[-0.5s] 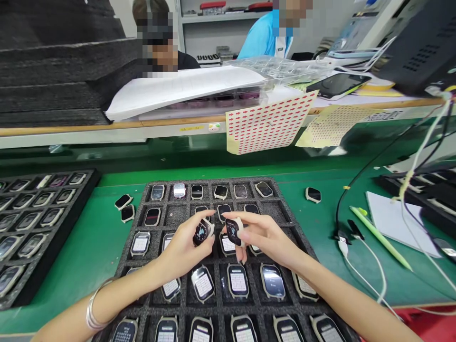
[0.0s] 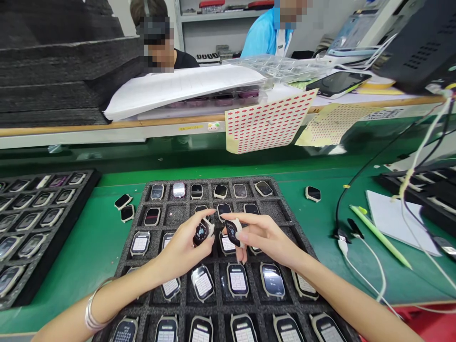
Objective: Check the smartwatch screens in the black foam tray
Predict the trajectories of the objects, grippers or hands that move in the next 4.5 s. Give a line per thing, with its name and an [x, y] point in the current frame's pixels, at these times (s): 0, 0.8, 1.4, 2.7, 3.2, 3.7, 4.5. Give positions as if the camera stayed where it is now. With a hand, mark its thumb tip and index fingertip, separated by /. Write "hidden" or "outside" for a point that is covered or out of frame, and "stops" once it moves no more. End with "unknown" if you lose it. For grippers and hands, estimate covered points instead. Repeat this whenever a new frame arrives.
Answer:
silver smartwatch: [203, 232] [200, 229] [205, 222] [208, 225] [207, 227] [206, 228] hidden
silver smartwatch: [233, 232] [235, 227] [236, 224] [253, 234] [289, 242] stops
silver smartwatch: [251, 209] [251, 209] [251, 209] [251, 209] [251, 209] [250, 213] [239, 200]
left hand: [211, 234]/[216, 209] [209, 232]/[213, 213] [214, 231]/[212, 207] [211, 228]/[214, 209] [213, 223]/[214, 213] [215, 225]/[214, 212] [197, 215]/[191, 211]
right hand: [237, 234]/[221, 215] [237, 228]/[223, 210] [238, 224]/[225, 208] [253, 248]/[241, 214] [291, 253]/[278, 223] [250, 210]/[245, 205] [242, 195]/[233, 180]

